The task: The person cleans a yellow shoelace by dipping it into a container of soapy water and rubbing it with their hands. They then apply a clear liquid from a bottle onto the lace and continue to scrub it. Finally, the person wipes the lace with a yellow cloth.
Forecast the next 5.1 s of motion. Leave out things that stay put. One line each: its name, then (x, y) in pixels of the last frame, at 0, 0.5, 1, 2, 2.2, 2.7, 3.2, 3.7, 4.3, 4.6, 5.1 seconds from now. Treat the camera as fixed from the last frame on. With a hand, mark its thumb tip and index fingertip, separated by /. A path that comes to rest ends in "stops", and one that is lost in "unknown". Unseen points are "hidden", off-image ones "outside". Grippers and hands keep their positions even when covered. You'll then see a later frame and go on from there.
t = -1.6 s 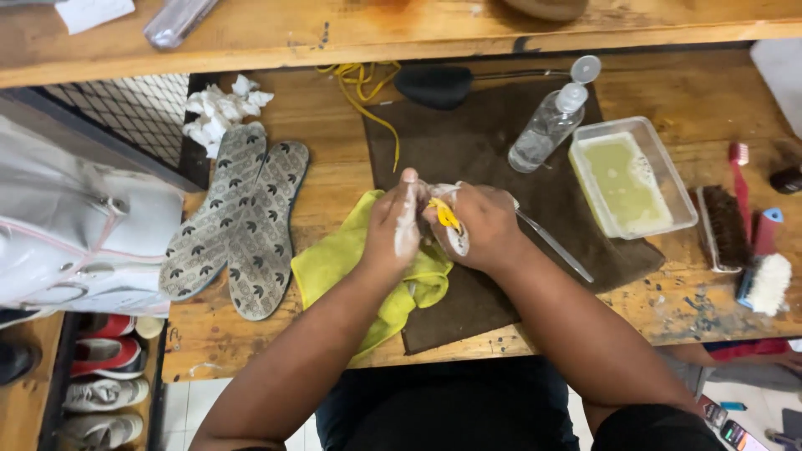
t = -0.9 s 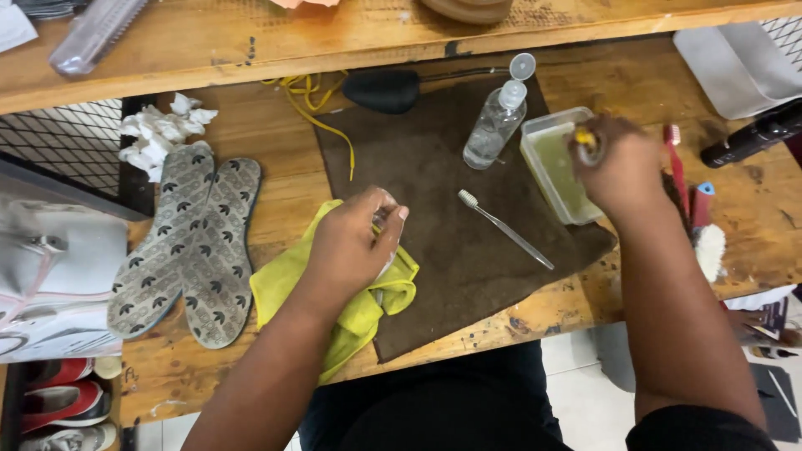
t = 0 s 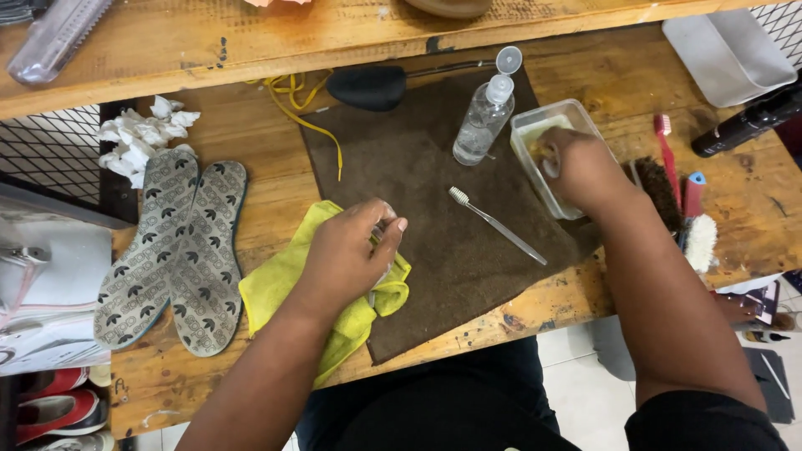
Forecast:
yellow shoelace: (541, 148) (540, 155) (558, 129) (580, 124) (575, 125) (534, 145) (547, 136) (559, 133) (574, 130) (583, 128) (567, 123)
right hand: (547, 167)/(545, 144) (536, 176)/(540, 145) (549, 146)/(557, 141) (557, 125)/(569, 138) (546, 120)/(560, 135) (544, 154)/(553, 141) (541, 143)/(542, 128) (545, 161)/(550, 146) (546, 154)/(561, 145) (550, 124)/(573, 129) (538, 123)/(541, 125)

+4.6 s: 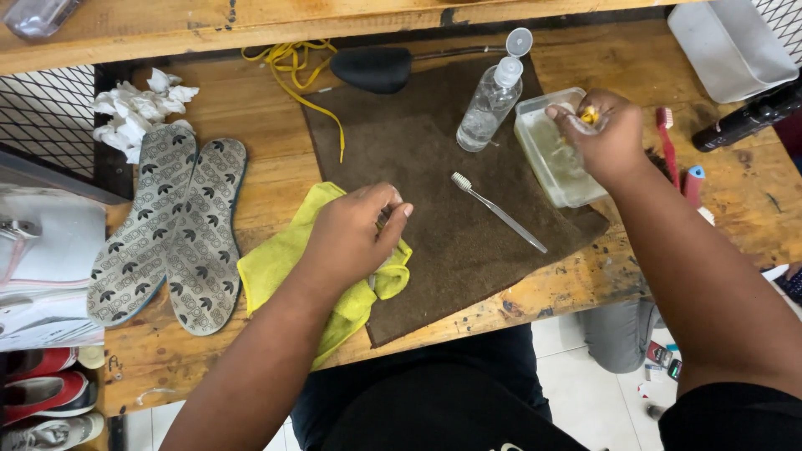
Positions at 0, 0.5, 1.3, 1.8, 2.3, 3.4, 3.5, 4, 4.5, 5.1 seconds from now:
yellow shoelace: (588, 116) (573, 111) hidden hidden hidden hidden hidden hidden hidden hidden
right hand: (554, 112)/(577, 118) (543, 110)/(546, 112) (558, 84)/(569, 130) (551, 85)/(561, 130) (563, 82)/(589, 94) (569, 86)/(592, 93) (568, 86)/(593, 97) (562, 87)/(588, 101) (685, 60)/(651, 63) (638, 46)/(645, 101)

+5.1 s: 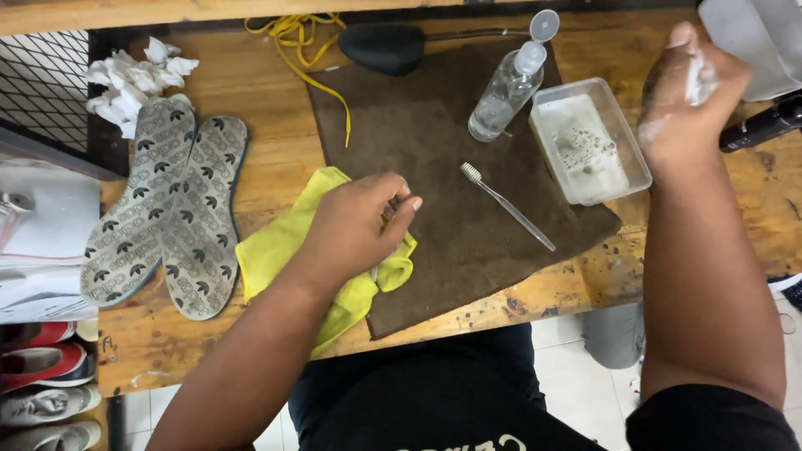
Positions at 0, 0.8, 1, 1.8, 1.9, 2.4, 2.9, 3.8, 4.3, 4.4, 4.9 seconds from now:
yellow shoelace: hidden (468, 144) (427, 158) (398, 162) (399, 156) (408, 150) (412, 157) (385, 185) (410, 197) (412, 196) (390, 187)
yellow cloth: (325, 261) (336, 275) (330, 277) stops
left hand: (413, 203)/(398, 212) (359, 242)/(343, 195) (346, 228)/(341, 197) (373, 175)/(366, 164) (370, 173)/(364, 165) (351, 152)/(336, 176) (334, 141)/(330, 144) (268, 123)/(280, 122) (211, 110)/(228, 102) (204, 108)/(225, 104) (304, 140)/(318, 142)
right hand: (674, 34)/(675, 96) (466, 162)/(467, 127) (425, 169)/(419, 147) (430, 169)/(441, 134) (438, 160)/(447, 134) (533, 134)/(537, 129) (534, 122)/(544, 116) (449, 174)/(452, 158) (503, 149)/(520, 126) (495, 147)/(507, 131) (426, 176)/(426, 159)

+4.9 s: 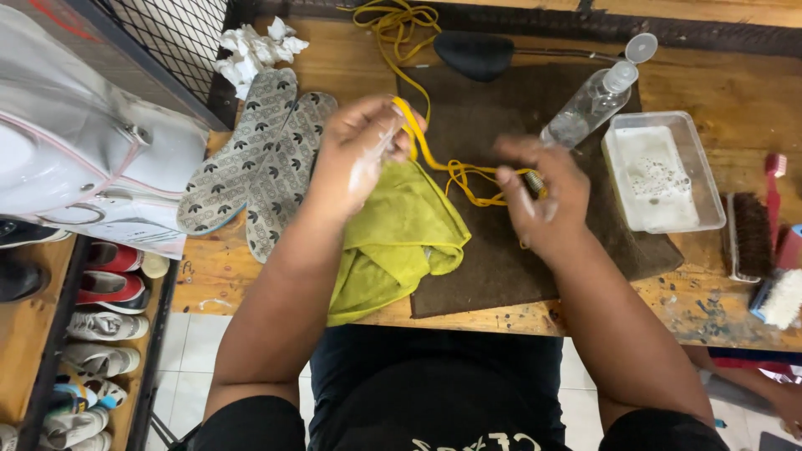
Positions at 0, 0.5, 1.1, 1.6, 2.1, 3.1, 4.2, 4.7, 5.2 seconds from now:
yellow shoelace: (466, 173) (471, 183) (485, 185) (495, 203) (492, 205) (524, 188) (523, 181) (507, 181) (503, 182)
yellow cloth: (392, 242) (392, 242) (392, 242) (391, 250) (389, 253) (410, 231) (409, 241) stops
left hand: (401, 116)/(412, 120) (433, 140)/(449, 146) (427, 169)/(432, 167) (394, 232)/(400, 225) (408, 169)/(406, 176) (488, 223)/(487, 193) (463, 175)/(457, 198) (467, 196)/(462, 218) (455, 188)/(443, 213)
right hand: (501, 170)/(505, 154) (461, 208)/(468, 207) (612, 164)/(602, 165) (522, 186)/(541, 186) (469, 236)/(473, 235) (444, 208)/(450, 204) (475, 200)/(468, 198) (470, 206)/(476, 203) (476, 203)/(479, 201)

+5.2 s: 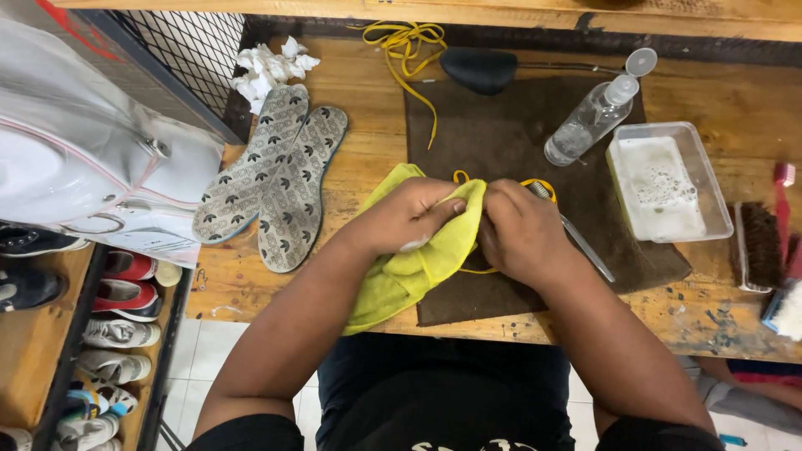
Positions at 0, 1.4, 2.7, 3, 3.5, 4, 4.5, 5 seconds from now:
yellow shoelace: (508, 192) (458, 177) (475, 171) (479, 197) (482, 189) (490, 195) (488, 187) (493, 170)
left hand: (461, 198)/(449, 223) (451, 202)/(438, 223) (450, 203)/(441, 225) (408, 190)/(407, 209) (443, 186)/(441, 209) (458, 208)/(441, 235) (430, 194)/(418, 220) (465, 196)/(449, 228)
right hand: (482, 212)/(484, 211) (490, 195)/(493, 202) (485, 196)/(488, 197) (528, 152)/(528, 153) (478, 202)/(474, 170) (504, 172)/(511, 183) (525, 153)/(524, 142) (473, 207)/(471, 200)

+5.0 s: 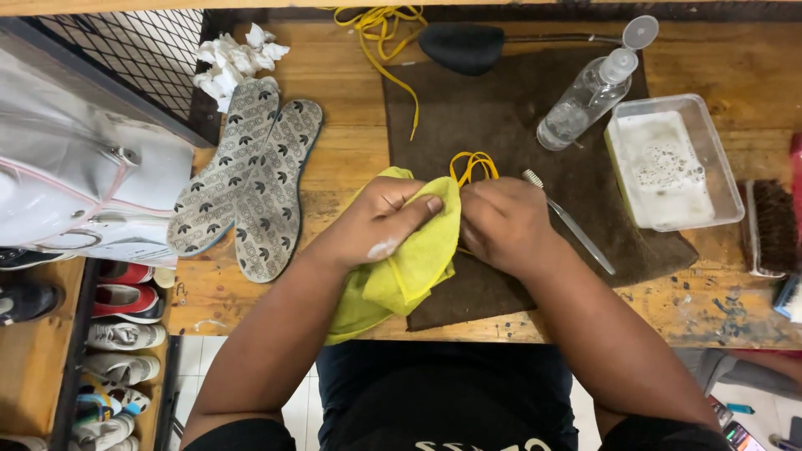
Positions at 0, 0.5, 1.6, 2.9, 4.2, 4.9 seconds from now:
yellow shoelace: (474, 169) (460, 187) (471, 162) (464, 170) (457, 173) (455, 169)
left hand: (443, 202)/(426, 238) (429, 209)/(400, 242) (438, 201)/(414, 234) (434, 200)/(412, 236) (405, 193)/(383, 232) (428, 199)/(397, 235)
right hand: (457, 207)/(454, 200) (471, 170)/(477, 170) (462, 192)/(461, 191) (476, 176)/(472, 166) (466, 177)/(463, 139) (475, 168)/(475, 169)

